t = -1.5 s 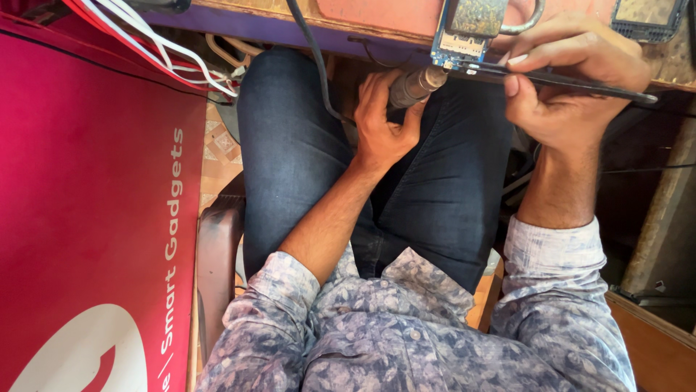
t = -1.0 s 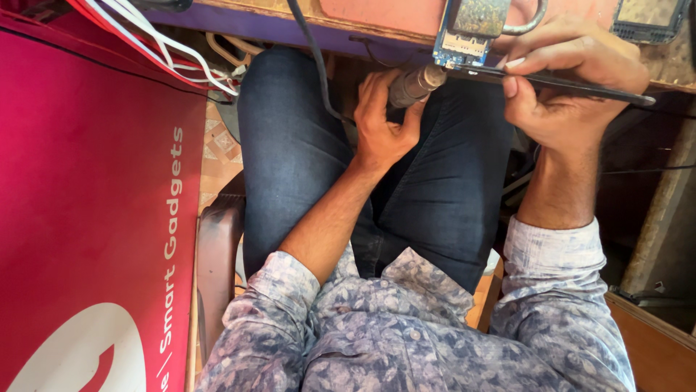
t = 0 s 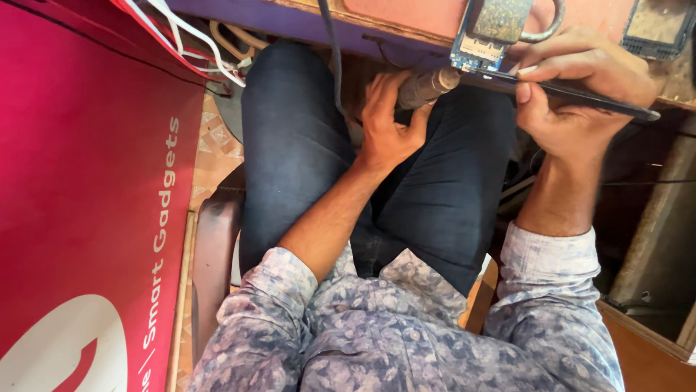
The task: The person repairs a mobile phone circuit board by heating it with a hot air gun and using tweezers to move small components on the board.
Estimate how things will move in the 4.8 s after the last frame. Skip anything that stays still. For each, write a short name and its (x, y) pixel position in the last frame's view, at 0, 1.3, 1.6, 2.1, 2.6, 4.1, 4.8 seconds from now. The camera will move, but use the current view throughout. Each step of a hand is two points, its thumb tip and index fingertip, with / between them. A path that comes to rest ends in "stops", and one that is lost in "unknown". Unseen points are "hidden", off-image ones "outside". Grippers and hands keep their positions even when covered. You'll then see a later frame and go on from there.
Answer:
metal tweezers: (572, 95) (583, 87) (584, 86) (583, 85) (578, 86) (584, 82) (586, 82)
right hand: (522, 69)/(531, 70) (540, 71)/(548, 63) stops

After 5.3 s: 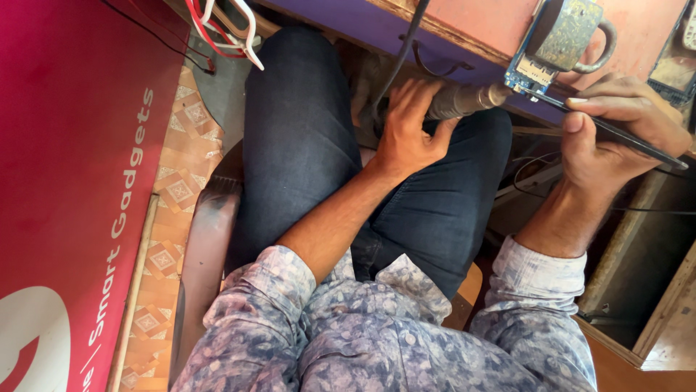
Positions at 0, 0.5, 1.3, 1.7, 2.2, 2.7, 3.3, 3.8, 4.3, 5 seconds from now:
hot air gun: (452, 101) (450, 100) (412, 116) (398, 111) (400, 100) (390, 111) (388, 108) (388, 108) (392, 111) (418, 100)
metal tweezers: (609, 128) (608, 130) (611, 130) (620, 110) (620, 113) (608, 132) (602, 122) (594, 122) (600, 111) (651, 118)
left hand: (455, 113)/(446, 84) (456, 113)/(444, 84) (444, 117)/(430, 94) (437, 115)/(422, 87) (439, 107)/(421, 83) (432, 118)/(414, 93) (427, 113)/(414, 91) (432, 110)/(414, 92) (436, 110)/(419, 94) (462, 103)/(447, 75)
right hand: (571, 102)/(581, 100) (568, 105)/(579, 103) (570, 102)/(578, 96) (575, 86)/(582, 77) (568, 114)/(579, 97) (572, 138)/(583, 120) (561, 123)/(570, 111) (563, 120)/(568, 117) (574, 106)/(577, 104) (639, 117)/(639, 104)

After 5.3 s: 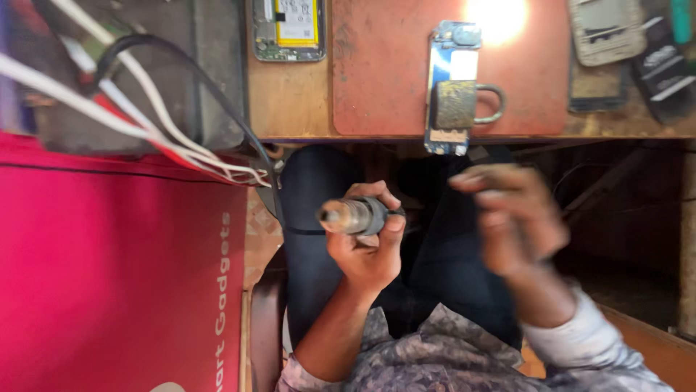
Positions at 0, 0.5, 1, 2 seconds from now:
metal tweezers: (519, 206) (476, 269) (541, 289) (538, 245)
left hand: (402, 218)/(378, 190) (423, 254)/(388, 188) unknown
right hand: (488, 213)/(487, 195) (407, 276)/(457, 234) (537, 292)/(537, 244) (531, 236)/(535, 202)

